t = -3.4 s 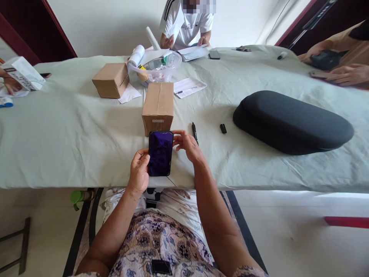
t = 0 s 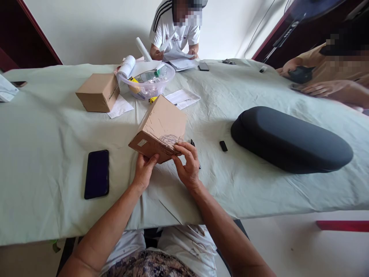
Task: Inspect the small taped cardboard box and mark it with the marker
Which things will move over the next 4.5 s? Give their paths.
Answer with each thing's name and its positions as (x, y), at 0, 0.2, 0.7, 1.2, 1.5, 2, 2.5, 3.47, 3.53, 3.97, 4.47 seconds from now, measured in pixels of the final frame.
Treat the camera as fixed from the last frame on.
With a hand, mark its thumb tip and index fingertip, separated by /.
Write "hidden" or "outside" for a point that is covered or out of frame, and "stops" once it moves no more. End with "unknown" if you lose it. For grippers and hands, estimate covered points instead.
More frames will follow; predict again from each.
small taped cardboard box with scribbles: (159, 129) (159, 128) (158, 126) (162, 124) (163, 124) (165, 131) (165, 134) (162, 138) stops
left hand: (158, 154)/(152, 145) (158, 154)/(149, 144) (157, 153)/(146, 144) (157, 153)/(147, 143) (157, 154)/(147, 143) (154, 152)/(144, 141) (139, 146)/(139, 137) (141, 146)/(139, 134) stops
right hand: (173, 155)/(174, 146) (176, 153)/(171, 148) (165, 159)/(161, 154) (161, 162)/(157, 157) (161, 162)/(158, 158) (164, 162)/(163, 157) (199, 142)/(197, 142) (187, 146)/(190, 147) (187, 146)/(191, 147) (188, 146)/(190, 146) (177, 148)/(186, 144)

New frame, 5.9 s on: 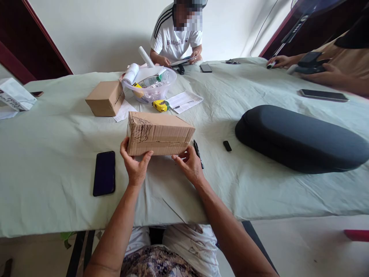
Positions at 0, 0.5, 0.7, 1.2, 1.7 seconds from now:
small taped cardboard box with scribbles: (160, 135) (165, 137) (163, 136) (152, 135) (152, 131)
left hand: (152, 152)/(126, 139) (165, 157)/(133, 144) (158, 154)/(131, 142) (140, 155)/(125, 143) (135, 153)/(124, 143)
right hand: (172, 155)/(180, 150) (169, 155)/(185, 149) (177, 150)/(184, 148) (171, 155)/(172, 156) (181, 150)/(183, 140)

